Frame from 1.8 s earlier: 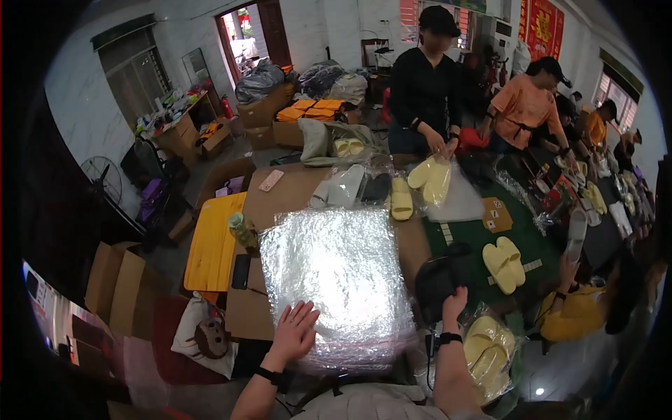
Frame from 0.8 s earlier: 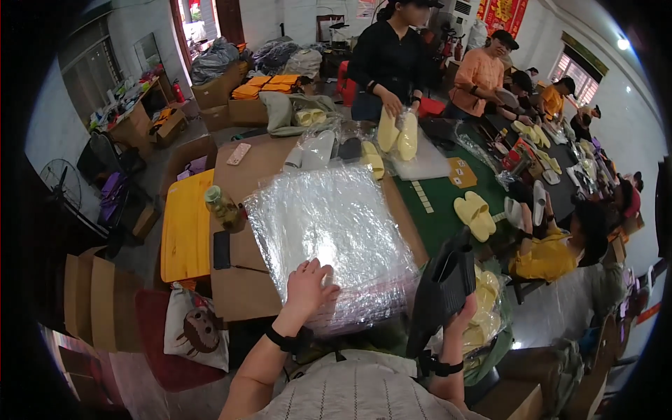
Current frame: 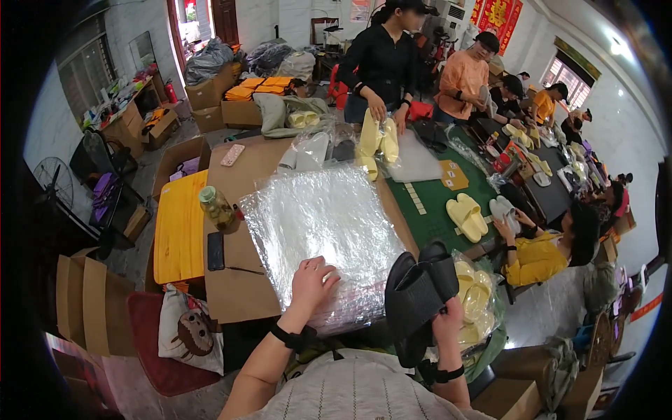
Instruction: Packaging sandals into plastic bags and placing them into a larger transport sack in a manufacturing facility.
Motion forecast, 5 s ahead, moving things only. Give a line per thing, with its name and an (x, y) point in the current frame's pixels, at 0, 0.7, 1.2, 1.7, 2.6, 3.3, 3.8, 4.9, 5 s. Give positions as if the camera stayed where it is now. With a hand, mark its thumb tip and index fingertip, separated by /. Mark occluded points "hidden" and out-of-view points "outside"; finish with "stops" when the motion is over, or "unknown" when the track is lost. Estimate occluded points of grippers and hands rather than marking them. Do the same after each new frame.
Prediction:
pair of black sandals: (420, 299) (390, 309) (397, 302) (394, 297) (384, 300) (349, 255) (335, 224) stops
left hand: (337, 278)/(332, 270) (330, 269)/(330, 267) (322, 267)/(328, 267) (342, 309)/(336, 262) (328, 273)/(336, 262) (350, 303)/(371, 288) (319, 304)/(321, 284) (288, 281)/(290, 282) (288, 280)/(289, 279)
right hand: (432, 302)/(440, 287) (399, 322)/(409, 315) (400, 312)/(409, 306) (402, 307)/(413, 301) (393, 308)/(404, 301) (357, 258)/(366, 252) (330, 250)/(341, 227) (404, 268)/(400, 267) (406, 265)/(401, 264)

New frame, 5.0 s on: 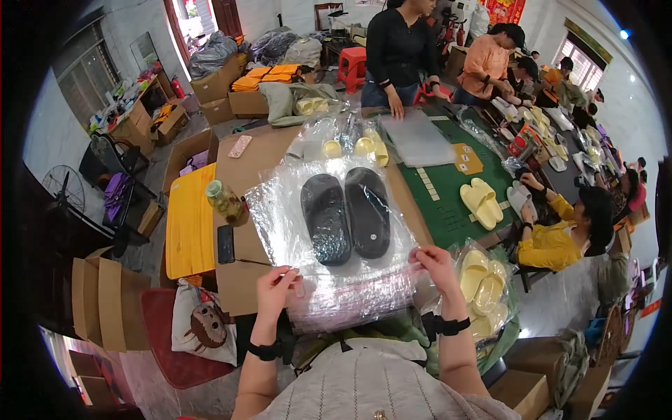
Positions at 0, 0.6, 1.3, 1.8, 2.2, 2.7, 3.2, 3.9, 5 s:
pair of black sandals: (345, 215) (345, 215) (345, 215) (341, 219) (342, 218) (345, 221) (428, 250) (487, 285) (481, 292)
clear plastic bag: (344, 231) (345, 229) (344, 227) (338, 225) (339, 223) (344, 226) (432, 251) (483, 290) (480, 294)
left hand: (293, 274)/(296, 273) (303, 288)/(295, 274) (338, 277)/(323, 246) (339, 276)/(322, 246) (340, 278)/(319, 246) (344, 285)/(308, 245) (335, 285)/(306, 245) (329, 285)/(305, 247) (334, 288)/(308, 252)
right hand: (416, 257)/(411, 255) (419, 263)/(419, 250) (365, 264)/(390, 233) (351, 247)/(370, 229) (332, 212)/(353, 207) (345, 210)/(355, 212) (436, 249)/(442, 255) (477, 286)/(503, 275) (471, 269)/(490, 253)

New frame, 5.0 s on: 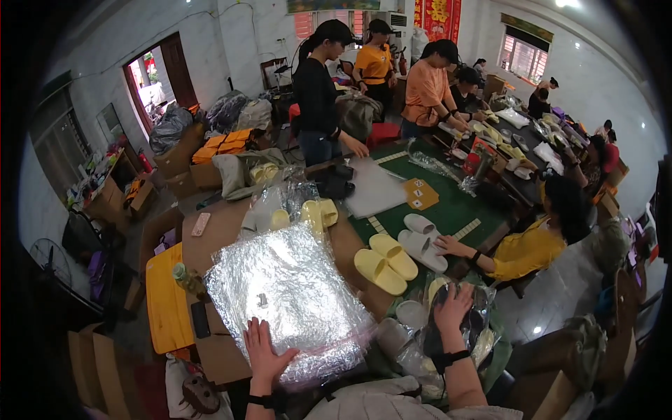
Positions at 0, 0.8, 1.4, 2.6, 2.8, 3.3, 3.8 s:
pair of yellow sandals: (385, 262) (377, 272) (392, 264) (402, 309) (414, 322) (384, 327) (359, 342)
left hand: (296, 352)/(264, 323) (298, 353)/(267, 326) (299, 349)/(268, 323) (298, 354)/(271, 317) (300, 356)/(270, 319) (287, 356)/(273, 327) (281, 334)/(281, 325)
right hand: (439, 306)/(455, 286) (372, 280)/(379, 270) (400, 264)/(402, 264) (409, 306)/(414, 312) (422, 320)/(427, 324) (398, 334)/(401, 328) (358, 355)/(361, 342)

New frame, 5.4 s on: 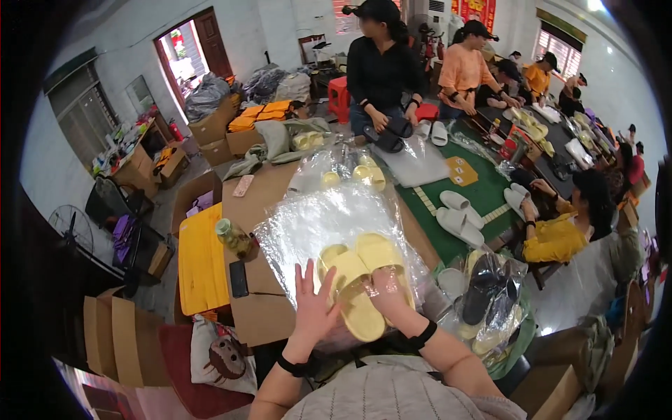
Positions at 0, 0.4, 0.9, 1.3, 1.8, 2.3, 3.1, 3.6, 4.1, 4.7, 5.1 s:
pair of yellow sandals: (364, 281) (366, 267) (354, 252) (349, 259) (349, 259) (349, 259) (347, 258) (346, 256) (343, 254) (345, 256) (358, 256)
clear plastic bag: (341, 262) (341, 262) (352, 261) (363, 263) (353, 263) (345, 257) (343, 256) (344, 256) (342, 254) (349, 256) (357, 256)
left hand: (332, 291)/(334, 268) (335, 311)/(347, 288) (314, 319)/(318, 297) (299, 323)/(301, 304) (303, 334)/(315, 323) (302, 307)/(305, 312) (345, 311)/(341, 289) (345, 309)/(342, 287) (348, 311)/(342, 286) (331, 289)/(317, 265) (332, 287)/(315, 265)
right hand: (363, 282)/(374, 283) (367, 266)/(375, 264) (362, 303)/(359, 284) (427, 314)/(422, 300) (410, 313)/(410, 306) (411, 280)/(415, 283) (387, 301)/(384, 290) (371, 273)/(377, 264) (340, 253)/(349, 252) (346, 252)/(355, 248) (371, 290)/(377, 280)

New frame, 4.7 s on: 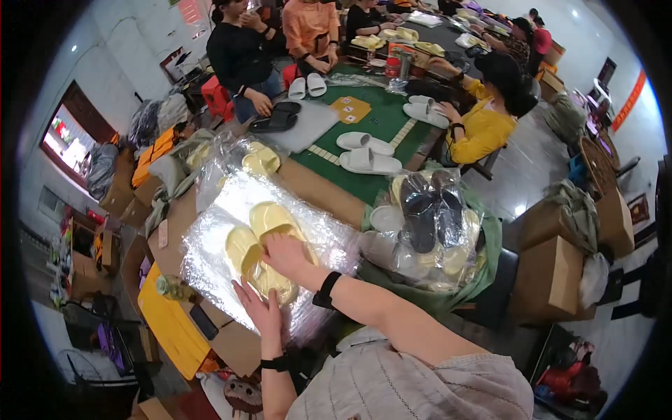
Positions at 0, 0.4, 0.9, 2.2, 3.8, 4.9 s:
green woven sack of sandals: (430, 239) (430, 239) (430, 239) (434, 237) (435, 253) (436, 243)
black padded chair: (499, 283) (499, 283) (499, 283) (499, 283) (497, 387) hidden
left hand: (270, 291)/(244, 277) (269, 289)/(243, 277) (242, 314)/(223, 295) (401, 303)/(401, 303) (382, 290)/(386, 291) (418, 312)/(417, 307)
right hand: (262, 251)/(269, 242) (295, 279)/(294, 268) (429, 316)/(429, 313) (454, 306)/(455, 311) outside (459, 208)/(461, 207)

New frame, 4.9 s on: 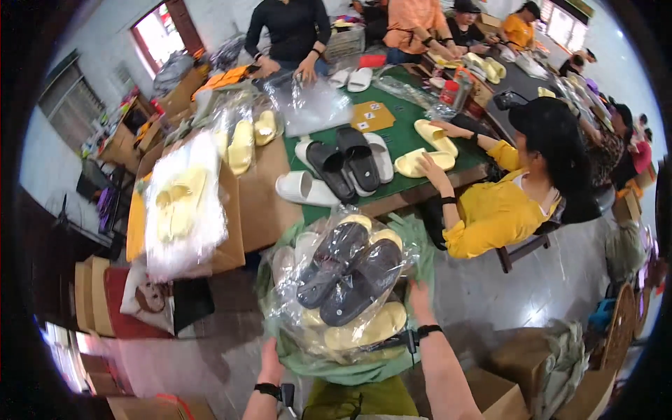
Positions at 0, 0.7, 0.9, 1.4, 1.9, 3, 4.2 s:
green woven sack of sandals: (346, 296) (359, 343) (368, 370) (397, 368) (399, 363) (381, 350) (405, 383)
left hand: (275, 338)/(282, 334) (268, 394)/(272, 388) (253, 400)/(258, 393) (259, 389)/(258, 381) (240, 386)/(244, 377) (233, 384)/(237, 378) (305, 412)/(317, 405)
right hand: (415, 280)/(424, 280) (468, 359)/(465, 351) (496, 381)/(496, 369) (499, 393)/(498, 391) (500, 352)/(512, 348) (480, 317)/(480, 320) (486, 382)/(483, 386)

